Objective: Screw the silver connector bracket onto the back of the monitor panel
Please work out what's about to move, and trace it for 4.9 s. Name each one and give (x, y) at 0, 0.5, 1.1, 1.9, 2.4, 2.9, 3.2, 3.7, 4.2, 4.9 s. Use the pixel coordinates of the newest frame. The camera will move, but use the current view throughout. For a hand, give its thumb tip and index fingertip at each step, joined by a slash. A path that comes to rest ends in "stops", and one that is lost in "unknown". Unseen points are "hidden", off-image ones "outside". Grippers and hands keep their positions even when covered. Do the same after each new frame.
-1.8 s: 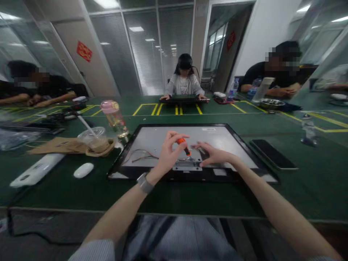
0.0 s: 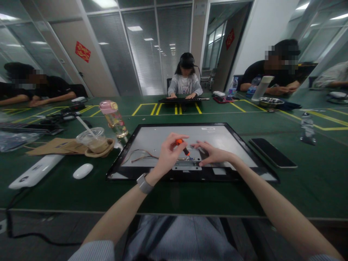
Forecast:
left hand: (187, 143)/(189, 138) (184, 140)/(184, 135) (182, 141)/(187, 132) (183, 141)/(188, 131) (177, 139)/(184, 131) (181, 141)/(187, 130) (180, 139)/(184, 129) (180, 140)/(187, 131) (182, 142)/(187, 130) (185, 145)/(188, 132)

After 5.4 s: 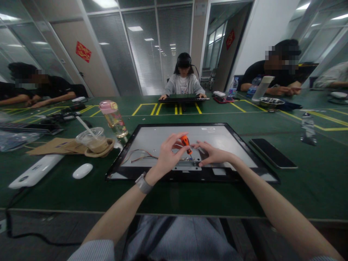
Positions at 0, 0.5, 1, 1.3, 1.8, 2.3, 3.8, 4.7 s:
orange and black screwdriver: (188, 146) (188, 146) (187, 146) (187, 146) (186, 145) (188, 146) (175, 142) (175, 143)
left hand: (189, 147)/(188, 134) (190, 147)/(188, 134) (190, 147)/(189, 134) (189, 146)/(188, 133) (187, 145)/(186, 131) (189, 146)/(187, 133) (179, 140)/(179, 130) (178, 140)/(179, 131)

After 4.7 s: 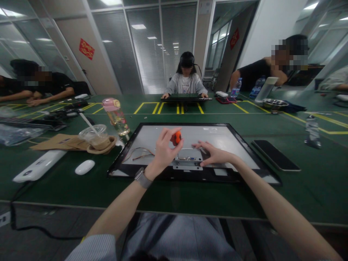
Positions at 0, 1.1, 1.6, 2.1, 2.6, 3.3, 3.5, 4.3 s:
orange and black screwdriver: (177, 141) (165, 135) (158, 142) (152, 142) stops
silver connector bracket: (188, 159) (188, 159) (188, 159) (188, 158) (187, 150) (187, 151) (188, 153) (187, 158)
left hand: (181, 139)/(181, 130) (168, 136)/(170, 130) (170, 143)/(171, 138) (174, 162)/(179, 148) (175, 154)/(179, 140) (174, 154)/(179, 143) (175, 157)/(179, 146) (174, 163)/(180, 151)
right hand: (199, 167)/(193, 151) (199, 166)/(194, 152) (199, 166)/(194, 150) (200, 164)/(196, 148) (197, 154)/(194, 142) (197, 156)/(195, 143) (199, 158)/(196, 146) (200, 165)/(197, 149)

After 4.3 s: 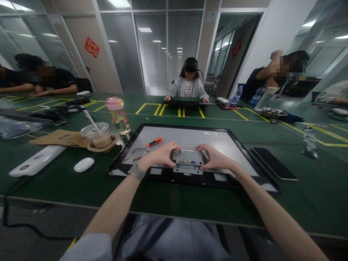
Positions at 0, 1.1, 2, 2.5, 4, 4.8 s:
left hand: (174, 165)/(181, 154) (177, 166)/(178, 168) (178, 166)/(179, 167) (178, 166)/(179, 170) (178, 165)/(176, 169) (151, 141)/(152, 139)

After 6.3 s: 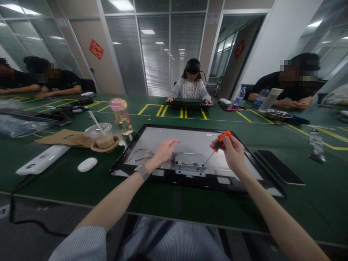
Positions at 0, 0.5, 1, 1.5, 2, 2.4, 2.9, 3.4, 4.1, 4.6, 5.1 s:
orange and black screwdriver: (217, 146) (214, 149) (219, 146) (219, 147) (219, 147) (214, 149) (213, 149) (207, 150) stops
left hand: (177, 141)/(180, 143) (187, 158)/(187, 157) (200, 172)/(196, 172) (201, 174)/(197, 175) (181, 147)/(181, 148) (170, 148)/(172, 148) (170, 148)/(173, 148) (171, 148)/(173, 148) (174, 150)/(176, 149) stops
right hand: (224, 135)/(219, 139) (216, 140)/(214, 142) (223, 135)/(220, 138) (221, 136)/(219, 138) (223, 137)/(223, 137) (215, 140)/(215, 140) (213, 142)/(214, 141) (209, 143)/(205, 135) (204, 147)/(208, 141) (212, 140)/(206, 135) (212, 141)/(208, 138)

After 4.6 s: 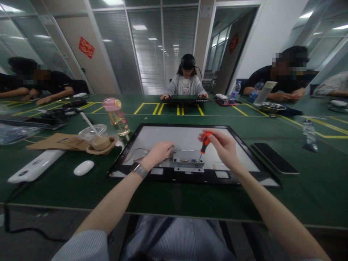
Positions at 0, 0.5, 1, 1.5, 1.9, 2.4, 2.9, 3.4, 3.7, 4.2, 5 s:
right hand: (209, 136)/(202, 132) (208, 137)/(204, 135) (208, 136)/(205, 134) (210, 134)/(205, 131) (208, 136)/(204, 134) (212, 132)/(205, 131) (206, 138)/(208, 138) (211, 134)/(205, 132) (206, 138)/(207, 137) stops

